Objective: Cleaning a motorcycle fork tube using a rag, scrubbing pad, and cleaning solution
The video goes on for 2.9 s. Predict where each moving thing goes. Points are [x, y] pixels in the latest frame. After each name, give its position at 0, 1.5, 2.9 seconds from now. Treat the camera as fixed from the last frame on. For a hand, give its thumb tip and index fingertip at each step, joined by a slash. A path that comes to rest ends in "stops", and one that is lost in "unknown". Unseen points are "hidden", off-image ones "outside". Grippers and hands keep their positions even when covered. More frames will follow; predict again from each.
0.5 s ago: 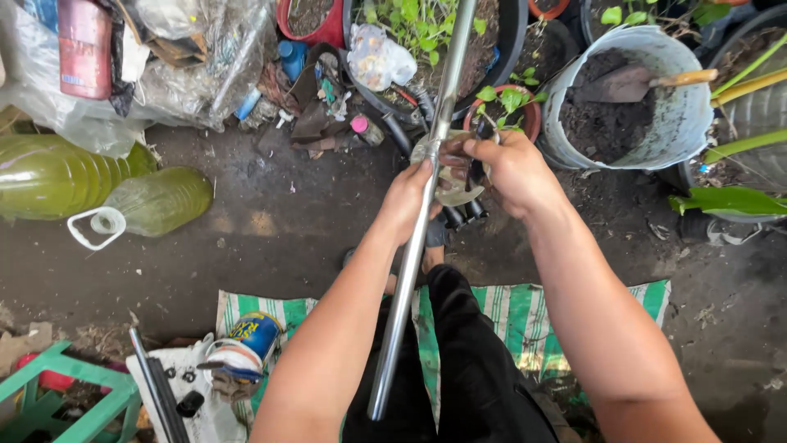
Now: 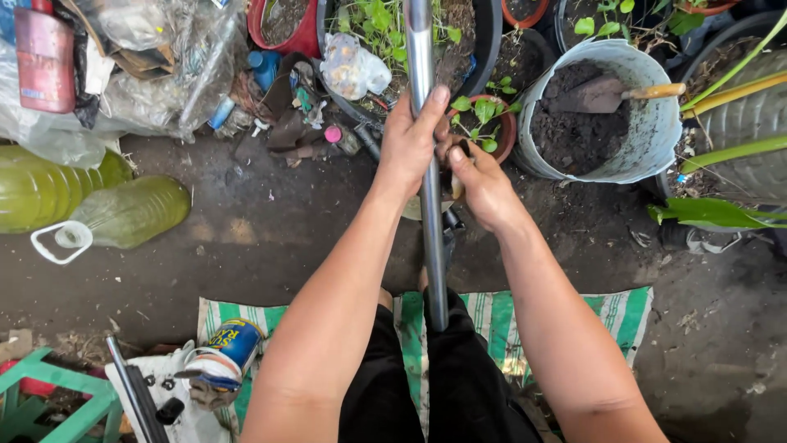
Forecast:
chrome motorcycle fork tube: [427, 154] [215, 203] [264, 159]
small dark scrubbing pad: [460, 150] [415, 178] [403, 189]
left hand: [447, 87]/[442, 101] [206, 157]/[204, 196] [355, 150]/[345, 175]
right hand: [449, 152]/[435, 149] [414, 182]/[416, 181] [402, 192]/[405, 174]

